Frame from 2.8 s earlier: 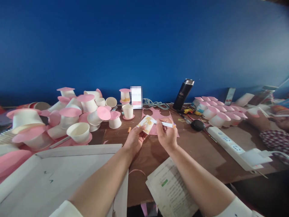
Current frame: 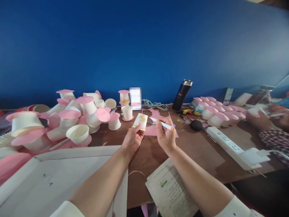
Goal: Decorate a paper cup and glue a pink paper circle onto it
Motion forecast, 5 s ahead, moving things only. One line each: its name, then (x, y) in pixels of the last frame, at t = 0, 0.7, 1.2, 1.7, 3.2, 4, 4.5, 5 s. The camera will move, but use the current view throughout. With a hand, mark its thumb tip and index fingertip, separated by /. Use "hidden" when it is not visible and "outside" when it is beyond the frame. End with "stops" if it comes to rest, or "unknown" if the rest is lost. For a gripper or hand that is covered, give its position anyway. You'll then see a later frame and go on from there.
right hand: (157, 122)/(157, 121) (156, 124)/(155, 122) (155, 125)/(153, 123) (155, 124)/(153, 123) (152, 126)/(151, 126) (154, 125)/(153, 125) stops

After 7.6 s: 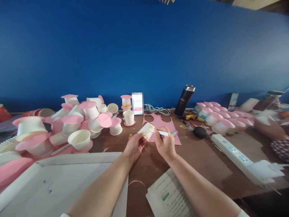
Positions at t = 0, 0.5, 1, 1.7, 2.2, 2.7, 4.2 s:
white paper cup with orange drawings: (147, 131) (147, 132) (147, 132) (147, 132) (142, 125) (143, 125) (148, 128)
left hand: (144, 133)/(143, 134) (145, 134)/(144, 135) (146, 134)/(144, 136) (147, 134)/(145, 136) (139, 130)/(140, 130) (139, 132)/(139, 131) (147, 133)/(147, 135)

